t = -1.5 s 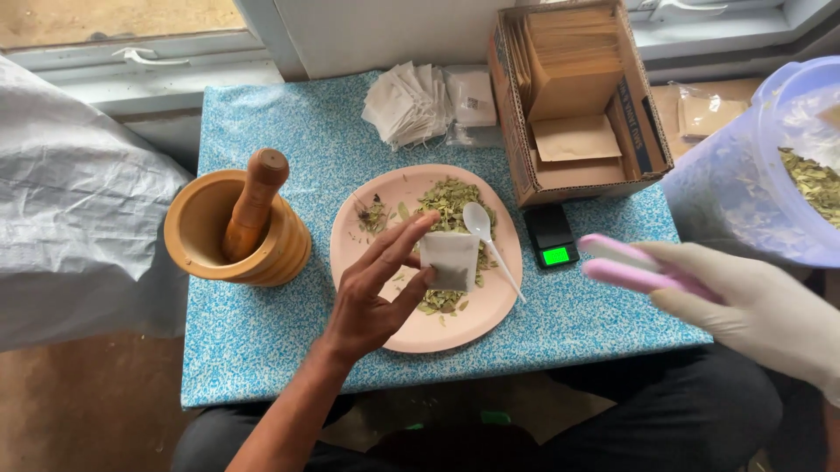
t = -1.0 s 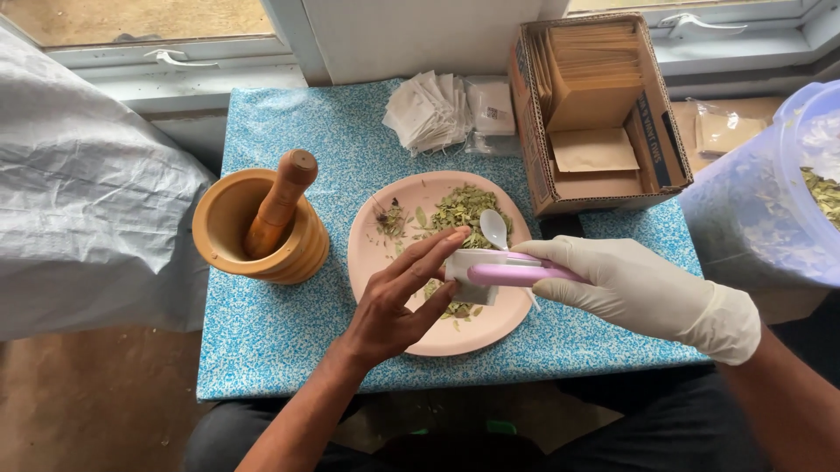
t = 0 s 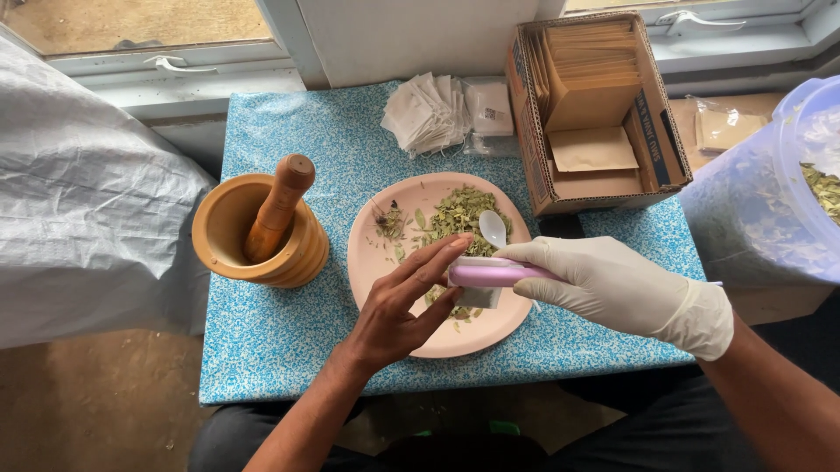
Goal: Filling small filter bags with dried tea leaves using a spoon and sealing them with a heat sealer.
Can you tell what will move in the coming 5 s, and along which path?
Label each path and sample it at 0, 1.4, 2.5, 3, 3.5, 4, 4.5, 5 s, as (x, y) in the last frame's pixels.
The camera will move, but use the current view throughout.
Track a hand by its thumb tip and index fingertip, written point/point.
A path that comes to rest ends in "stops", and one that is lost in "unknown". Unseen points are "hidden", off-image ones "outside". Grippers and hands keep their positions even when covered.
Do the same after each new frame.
left hand: (461, 291)/(464, 245) (462, 295)/(453, 234) (472, 305)/(468, 267) (459, 291)/(462, 260) (461, 282)/(471, 269) stops
right hand: (512, 285)/(494, 269) (518, 287)/(500, 255) (506, 294)/(496, 259) (516, 284)/(494, 255) (509, 275)/(499, 254) (507, 278)/(496, 254) (508, 278)/(496, 253) (509, 272)/(496, 246)

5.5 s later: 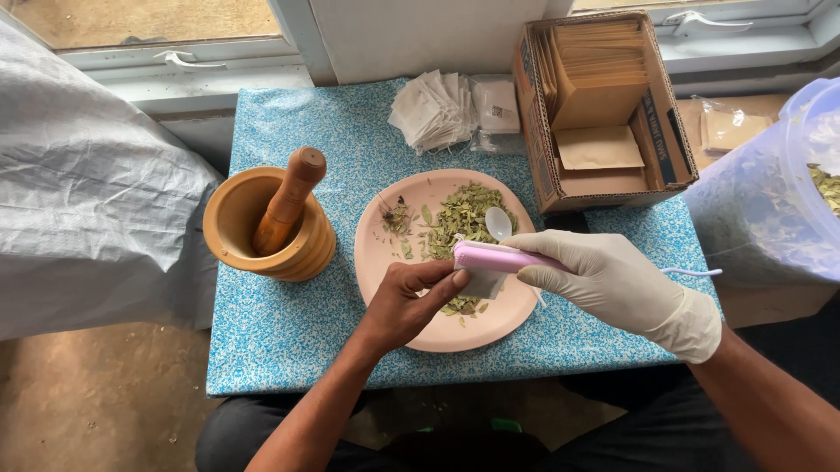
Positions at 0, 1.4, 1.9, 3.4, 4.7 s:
filled white tea bag: (480, 278) (480, 279) (478, 279) (480, 282) (462, 260)
pink heat sealer: (521, 261) (522, 262) (518, 262) (526, 268) (665, 246)
left hand: (466, 275)/(482, 264) (468, 276)/(483, 267) (467, 275)/(481, 270) (471, 277)/(483, 274) (450, 270)/(461, 260)
right hand: (515, 271)/(503, 243) (516, 273)/(502, 247) (514, 272)/(499, 246) (518, 274)/(503, 243) (647, 260)/(652, 228)

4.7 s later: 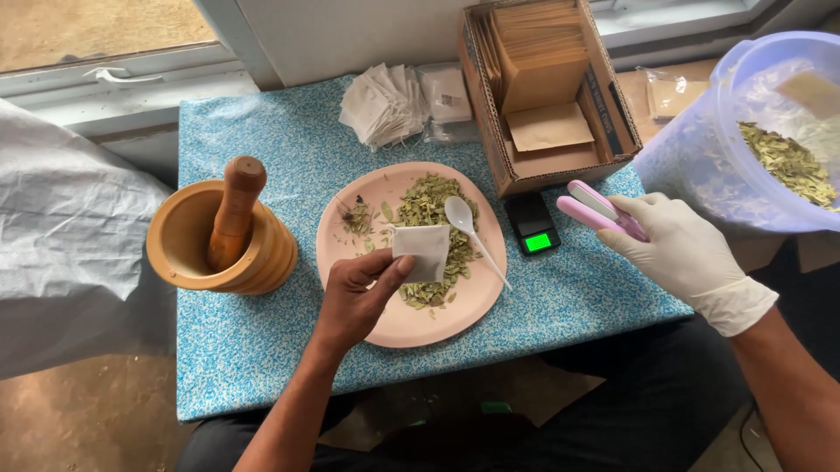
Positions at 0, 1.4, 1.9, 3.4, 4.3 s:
filled white tea bag: (421, 253) (437, 256) (436, 265) (522, 163) hidden
pink heat sealer: (610, 218) (603, 236) stops
left hand: (409, 265)/(421, 254) (423, 272)/(436, 256) (434, 277)/(445, 269) (395, 262)/(413, 243) (396, 268)/(409, 250)
right hand: (603, 232)/(606, 201) (563, 229)/(549, 200) (438, 263)/(430, 254) (528, 160)/(527, 158) (539, 128)/(528, 139)

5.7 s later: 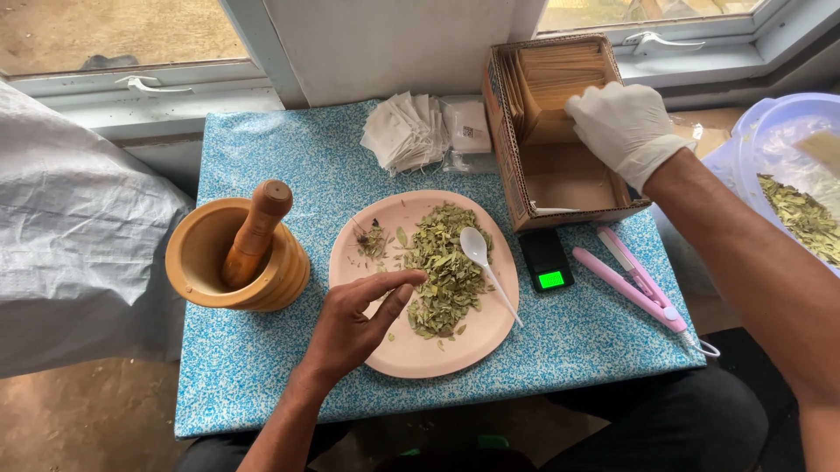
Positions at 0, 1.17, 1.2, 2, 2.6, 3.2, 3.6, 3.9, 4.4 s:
left hand: (411, 293)/(425, 275) (405, 288)/(422, 271) (405, 288)/(421, 271) (390, 285)/(399, 264) (383, 275)/(393, 261) (385, 260)/(396, 248) (396, 184)/(398, 162) (386, 142)/(387, 121) (398, 139)/(398, 141)
right hand: (581, 116)/(592, 118) (564, 145)/(575, 128) (564, 146)/(575, 128) (552, 250)/(547, 257) (563, 302)/(560, 312) (550, 308)/(552, 318) stops

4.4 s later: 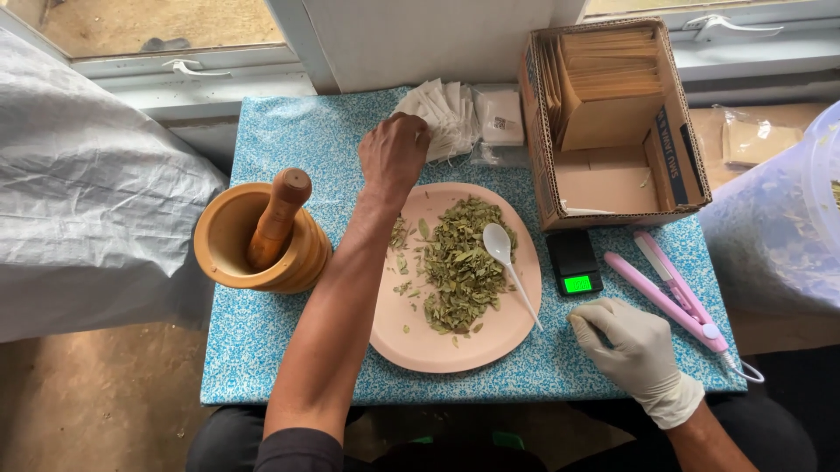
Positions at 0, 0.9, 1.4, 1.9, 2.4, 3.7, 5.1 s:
empty white filter bag with string: hidden (451, 122) (475, 233) (480, 254) (461, 270) (451, 293) (444, 298)
left hand: (425, 129)/(425, 130) (440, 126)/(440, 127) (459, 218)/(465, 223) (465, 261)/(451, 228) (448, 264)/(441, 259) (467, 320)/(454, 234) (472, 320)/(465, 264)
right hand: (576, 315)/(574, 320) (605, 297)/(598, 296) (461, 249)/(477, 216) (480, 232)/(485, 235) (490, 235)/(472, 225) (476, 288)/(453, 284) (474, 297)/(448, 302)

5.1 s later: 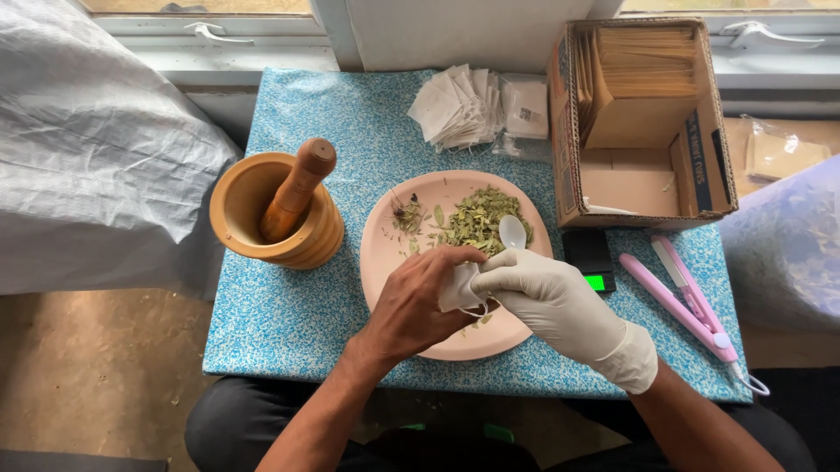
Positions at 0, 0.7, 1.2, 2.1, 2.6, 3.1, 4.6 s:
empty white filter bag with string: (461, 287) (416, 267) (412, 269) (403, 262) (397, 260) (397, 261) (407, 268)
white plastic spoon: (516, 241) (516, 241) (509, 261) (527, 251) (479, 340) (495, 294) (512, 282)
left hand: (486, 312)/(484, 254) (440, 290)/(430, 235) (435, 288)/(427, 237) (438, 279)/(418, 237) (431, 275)/(410, 235) (429, 273)/(410, 229) (441, 284)/(424, 242)
right hand: (491, 288)/(466, 291) (538, 311)/(559, 301) (547, 309)/(553, 294) (598, 261)/(593, 242) (558, 342)/(547, 334) (578, 295)/(569, 288) (585, 281)/(568, 277)

